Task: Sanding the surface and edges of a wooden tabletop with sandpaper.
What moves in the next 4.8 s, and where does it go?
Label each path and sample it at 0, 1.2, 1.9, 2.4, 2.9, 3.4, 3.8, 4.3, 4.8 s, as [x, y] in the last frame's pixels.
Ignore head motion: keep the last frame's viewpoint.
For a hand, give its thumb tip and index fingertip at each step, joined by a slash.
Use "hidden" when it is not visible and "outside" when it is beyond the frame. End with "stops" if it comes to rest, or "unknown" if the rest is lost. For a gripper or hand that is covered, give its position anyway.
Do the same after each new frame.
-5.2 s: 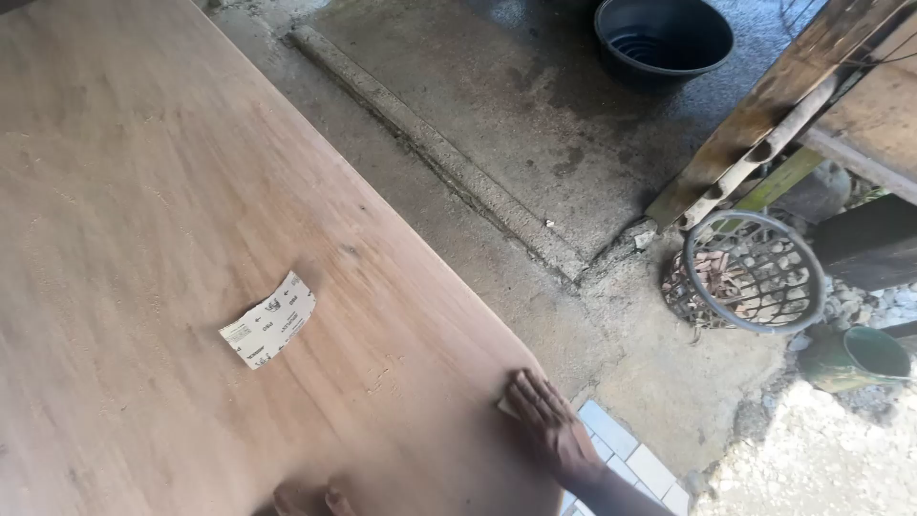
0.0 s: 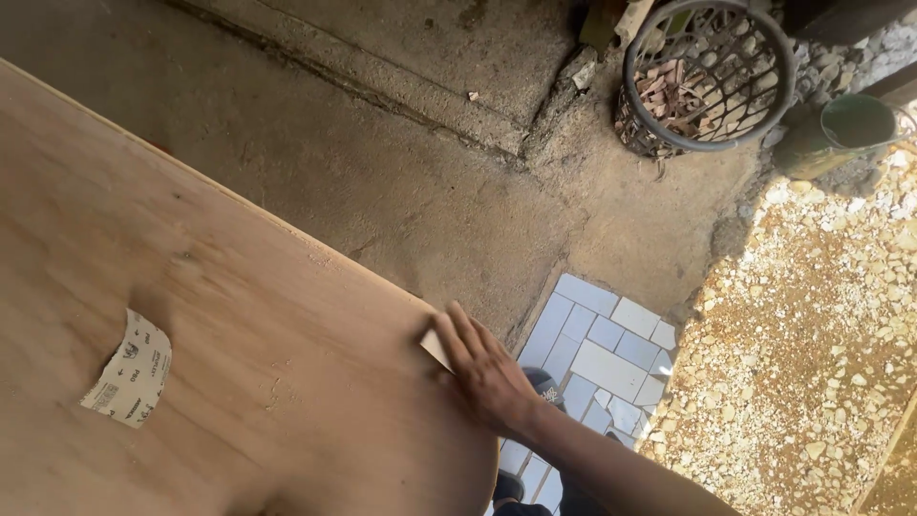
small folded piece of sandpaper: [438, 345] [331, 213] hidden hidden [230, 202] [293, 265] [343, 315] hidden hidden
right hand: [440, 371]/[444, 313] [349, 230]/[332, 200] [391, 279]/[363, 269] [310, 242]/[287, 237] [248, 217]/[232, 206] [273, 244]/[255, 234] [353, 299]/[325, 298] [320, 273]/[292, 270] [259, 222]/[250, 189]

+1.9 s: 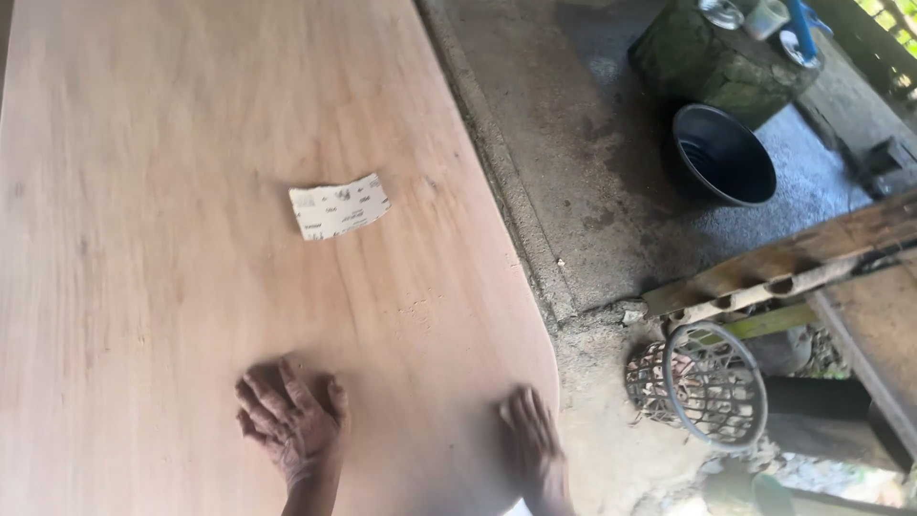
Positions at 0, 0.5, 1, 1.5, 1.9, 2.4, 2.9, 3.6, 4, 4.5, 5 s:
small folded piece of sandpaper: hidden hidden [449, 248] [454, 335] [459, 410] hidden hidden hidden hidden hidden [342, 477]
left hand: [337, 383]/[278, 356] [322, 369]/[268, 345] [312, 346]/[259, 322] [310, 345]/[258, 317] [311, 346]/[259, 317] [311, 345]/[260, 316] [309, 345]/[257, 318] [209, 401]/[154, 366] [109, 445]/[44, 434] [118, 449]/[53, 438] [86, 492]/outside
right hand: [525, 417]/[513, 391] [479, 328]/[466, 310] [453, 270]/[444, 249] [456, 308]/[445, 286] [481, 405]/[457, 383] [473, 361]/[454, 340] [457, 281]/[471, 253] [370, 370]/[360, 342] [366, 328]/[356, 307] [343, 384]/[326, 362] [361, 475]/[340, 453]

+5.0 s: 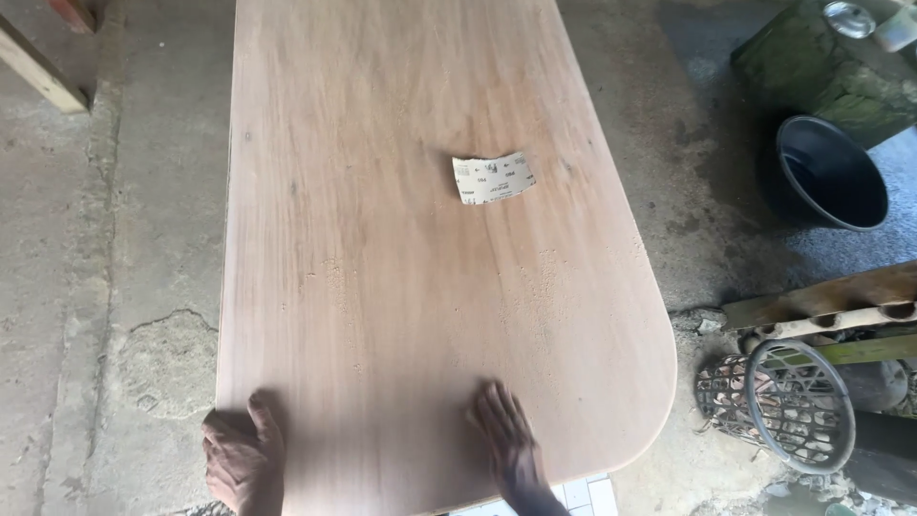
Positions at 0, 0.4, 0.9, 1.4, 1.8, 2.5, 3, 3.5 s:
small folded piece of sandpaper: [477, 413] [467, 310] [449, 249] [428, 332] [408, 415] [441, 429] [394, 407] [322, 251]
left hand: [259, 397]/[215, 418] [260, 393]/[226, 418] [260, 381]/[223, 394] [266, 375]/[232, 381] [283, 386]/[238, 380] [255, 434]/[229, 424] [238, 295]/[196, 294] [258, 254]/[221, 242]
right hand: [492, 414]/[477, 391] [472, 333]/[463, 306] [447, 272]/[442, 254] [415, 345]/[404, 318] [420, 416]/[408, 386] [447, 441]/[447, 402] [403, 433]/[406, 384] [320, 275]/[323, 244]

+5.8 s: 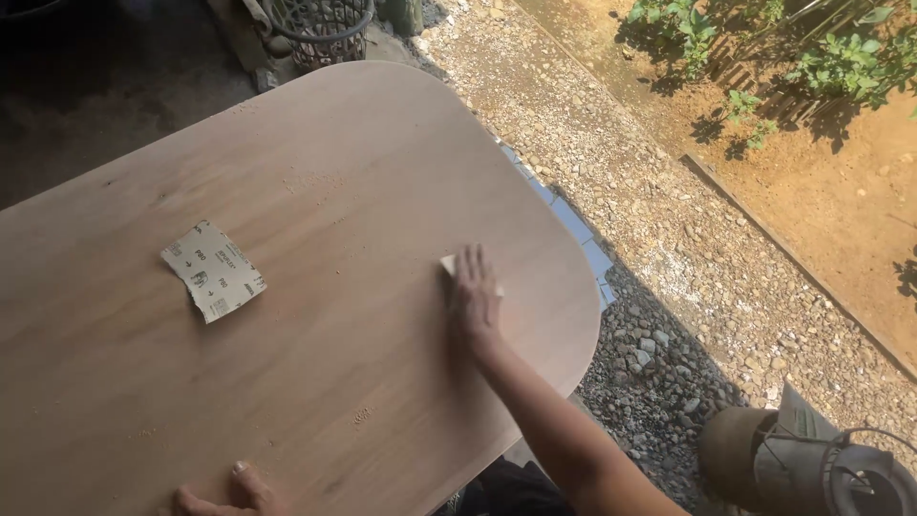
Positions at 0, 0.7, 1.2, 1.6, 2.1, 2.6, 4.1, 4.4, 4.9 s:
small folded piece of sandpaper: [456, 268] [394, 310] [551, 345] [563, 402] [536, 426] outside hidden [457, 487] [515, 452]
right hand: [470, 280]/[465, 247] [404, 326]/[393, 290] [552, 363]/[563, 334] [552, 421]/[581, 401] [535, 438]/[556, 418] outside [560, 373]/[613, 373] [447, 475]/[503, 475] [501, 442]/[556, 444]

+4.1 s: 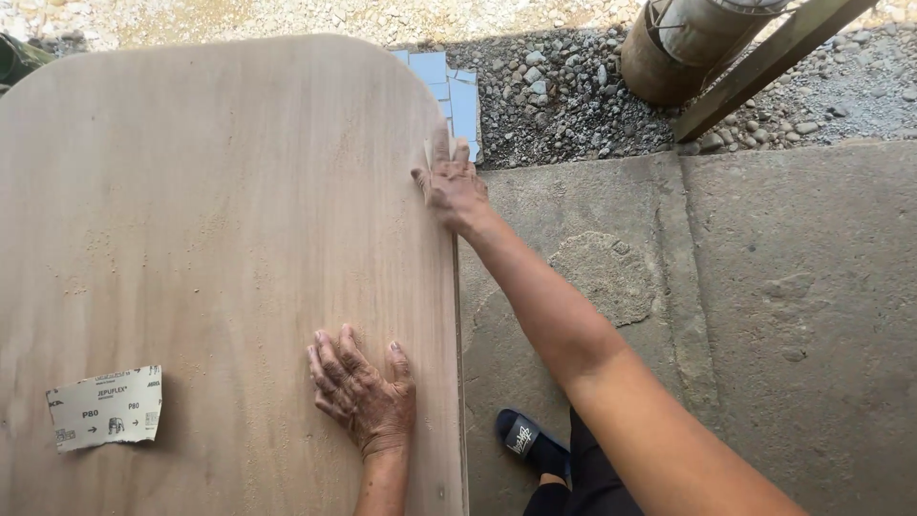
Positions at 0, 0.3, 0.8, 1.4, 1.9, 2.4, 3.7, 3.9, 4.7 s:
small folded piece of sandpaper: hidden [437, 329] [446, 259] [449, 268] hidden hidden hidden hidden [454, 197]
left hand: [391, 349]/[342, 327] [394, 358]/[343, 334] [388, 369]/[342, 349] [389, 362]/[343, 343] [400, 353]/[353, 331] [396, 356]/[347, 335] [405, 366]/[356, 345] [409, 360]/[362, 340] [402, 373]/[349, 357]
right hand: [415, 176]/[447, 131] [425, 332]/[453, 280] [433, 267]/[460, 217] [434, 261]/[461, 213] [444, 227]/[477, 187] [444, 267]/[475, 232] [470, 282]/[485, 251] [485, 389]/[487, 355] [457, 214]/[454, 193]

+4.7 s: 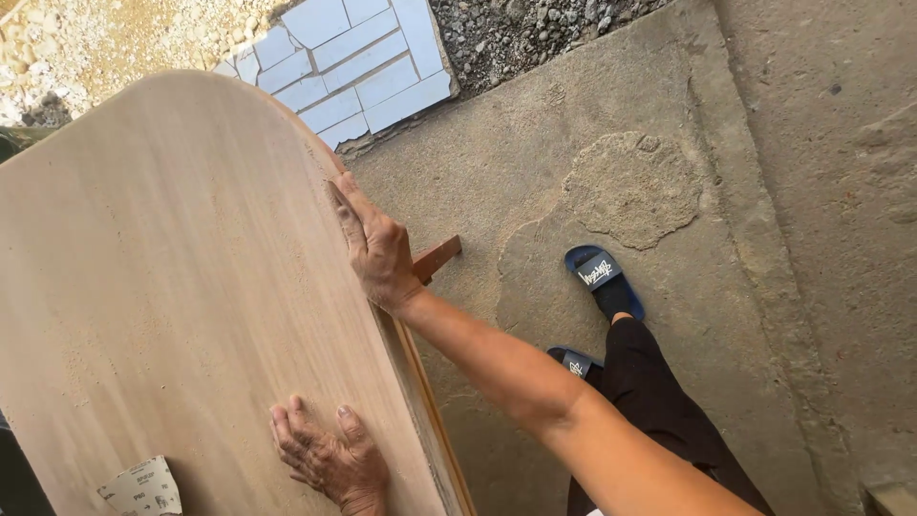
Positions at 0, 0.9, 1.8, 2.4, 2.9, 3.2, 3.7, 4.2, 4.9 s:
small folded piece of sandpaper: [338, 201] hidden [276, 173] [255, 144] [251, 133] [144, 72] [352, 156] [469, 307] hidden
left hand: [347, 408]/[294, 403] [308, 313]/[244, 324] [301, 317]/[238, 326] [298, 304]/[234, 316] [323, 314]/[255, 322] [301, 301]/[238, 308] [334, 313]/[310, 332] [456, 333]/[460, 291] outside
right hand: [346, 222]/[341, 191] [311, 174]/[296, 144] [275, 203]/[266, 141] [255, 171]/[240, 107] [264, 164]/[240, 87] [144, 77]/[179, 105] [347, 140]/[348, 157] [491, 300]/[422, 330] [376, 445]/[353, 454]

